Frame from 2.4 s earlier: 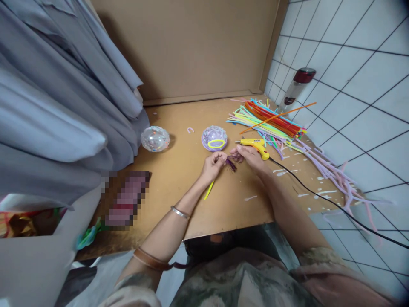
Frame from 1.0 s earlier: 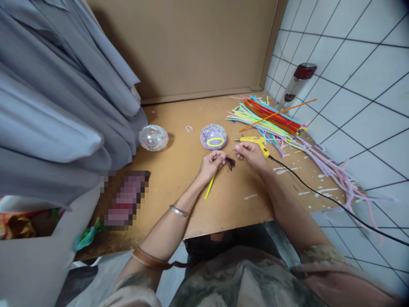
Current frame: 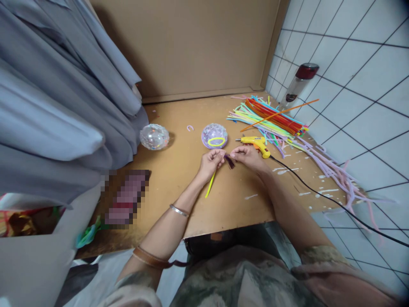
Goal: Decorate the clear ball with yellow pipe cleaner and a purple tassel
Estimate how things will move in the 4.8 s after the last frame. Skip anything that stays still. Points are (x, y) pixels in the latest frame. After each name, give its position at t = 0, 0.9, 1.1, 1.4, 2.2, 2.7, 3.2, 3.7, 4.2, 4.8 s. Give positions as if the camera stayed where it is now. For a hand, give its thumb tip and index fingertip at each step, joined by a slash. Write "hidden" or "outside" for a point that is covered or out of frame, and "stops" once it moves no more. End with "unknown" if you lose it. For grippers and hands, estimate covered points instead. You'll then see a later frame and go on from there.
purple tassel: (230, 160) (230, 165) (229, 165) (230, 164) (229, 166) (230, 166) (233, 170) (233, 160) (228, 155) (229, 158)
left hand: (228, 152)/(224, 155) (228, 153)/(226, 159) (228, 152)/(225, 159) (227, 152)/(225, 158) (228, 152)/(224, 159) (228, 153)/(224, 160) (234, 158)/(227, 165) (229, 153)/(223, 159) (224, 150)/(219, 156) (225, 150)/(221, 155)
right hand: (227, 155)/(230, 158) (229, 151)/(234, 155) (227, 155)/(231, 159) (226, 159)/(230, 161) (229, 153)/(234, 160) (231, 150)/(237, 157) (228, 152)/(235, 159) (232, 146)/(235, 149) (228, 150)/(230, 155) (224, 155)/(229, 156)

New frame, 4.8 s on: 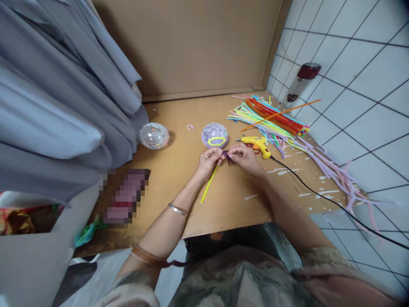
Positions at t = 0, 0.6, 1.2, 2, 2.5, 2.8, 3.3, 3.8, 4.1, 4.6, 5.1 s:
left hand: (225, 150)/(221, 155) (225, 153)/(218, 152) (225, 154)/(224, 155) (228, 158)/(223, 157) (229, 152)/(223, 159) (225, 147)/(220, 156) (227, 152)/(223, 158) (225, 151)/(222, 158) (225, 150)/(221, 157) (217, 147)/(216, 149) (216, 149)/(216, 152)
right hand: (225, 155)/(229, 156) (227, 151)/(231, 156) (229, 149)/(231, 155) (229, 148)/(233, 153) (233, 145)/(235, 150) (246, 136)/(245, 143) (226, 153)/(224, 149) (222, 156)/(223, 153) (222, 155)/(227, 159) (226, 152)/(227, 157) (223, 156)/(222, 156)

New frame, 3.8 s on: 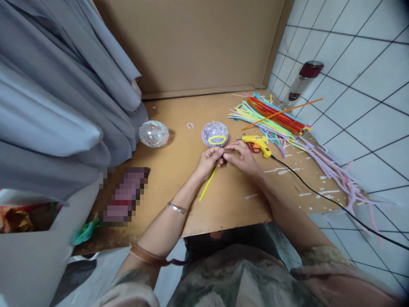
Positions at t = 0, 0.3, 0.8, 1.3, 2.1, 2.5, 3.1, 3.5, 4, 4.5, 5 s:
purple tassel: (223, 159) (224, 159) (224, 156) (224, 158) (227, 159) (227, 161) (232, 165) (229, 160) stops
left hand: (226, 150)/(222, 156) (226, 149)/(222, 156) (217, 146)/(216, 148) (217, 148)/(217, 151) (225, 150)/(221, 150) (227, 151)/(224, 153) (231, 156)/(226, 159) (228, 149)/(221, 154) (224, 149)/(217, 154) (224, 150)/(215, 149) (223, 152)/(221, 150)
right hand: (222, 155)/(223, 152) (223, 154)/(227, 158) (227, 151)/(228, 156) (224, 155)/(223, 155) (229, 148)/(231, 154) (231, 145)/(233, 151) (231, 144)/(234, 152) (230, 145)/(232, 152) (229, 148)/(231, 154) stops

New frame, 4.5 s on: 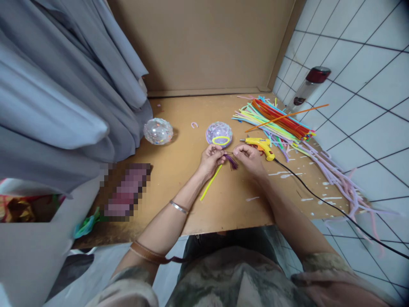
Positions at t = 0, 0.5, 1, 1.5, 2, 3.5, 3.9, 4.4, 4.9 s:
left hand: (228, 151)/(219, 150) (227, 153)/(225, 151) (228, 153)/(224, 155) (227, 157)/(230, 155) (228, 156)/(227, 150) (231, 156)/(227, 149) (227, 156)/(227, 149) stops

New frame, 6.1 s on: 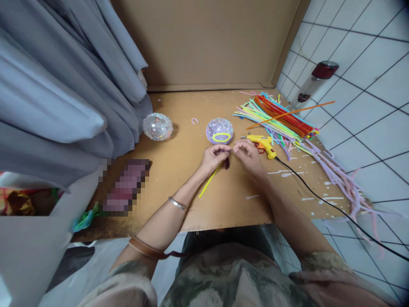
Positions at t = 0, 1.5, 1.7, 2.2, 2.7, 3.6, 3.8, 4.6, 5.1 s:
red-handled scissors: (259, 148) (259, 148) (259, 148) (251, 147) (255, 140) (260, 140) (262, 139) (267, 131) (251, 161)
left hand: (232, 154)/(229, 151) (231, 149)/(224, 155) (232, 152)/(227, 157) (229, 152)/(226, 156) (229, 150)/(225, 156) (228, 146)/(224, 153) stops
right hand: (233, 150)/(234, 153) (264, 144)/(263, 140) (265, 147)/(264, 142) (254, 151)/(251, 150) (258, 144)/(256, 144) (263, 135)/(262, 136) (267, 132)/(267, 135) (283, 127)/(273, 127) (247, 156)/(250, 151)

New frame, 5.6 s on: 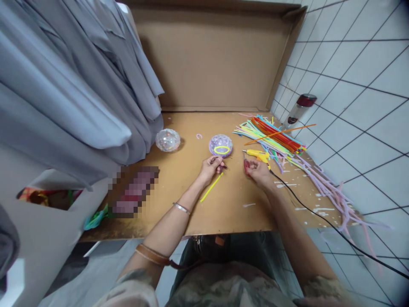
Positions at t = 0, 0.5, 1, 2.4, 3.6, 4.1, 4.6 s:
purple tassel: (223, 167) (217, 161) (221, 160) (223, 163) stops
red-handled scissors: (246, 165) (235, 168) (232, 169) stops
right hand: (241, 166)/(244, 164) (227, 174)/(231, 160) (226, 174)/(230, 168) (227, 172)/(228, 167) (226, 175)/(229, 166) (226, 174)/(230, 168) (227, 174)/(233, 171)

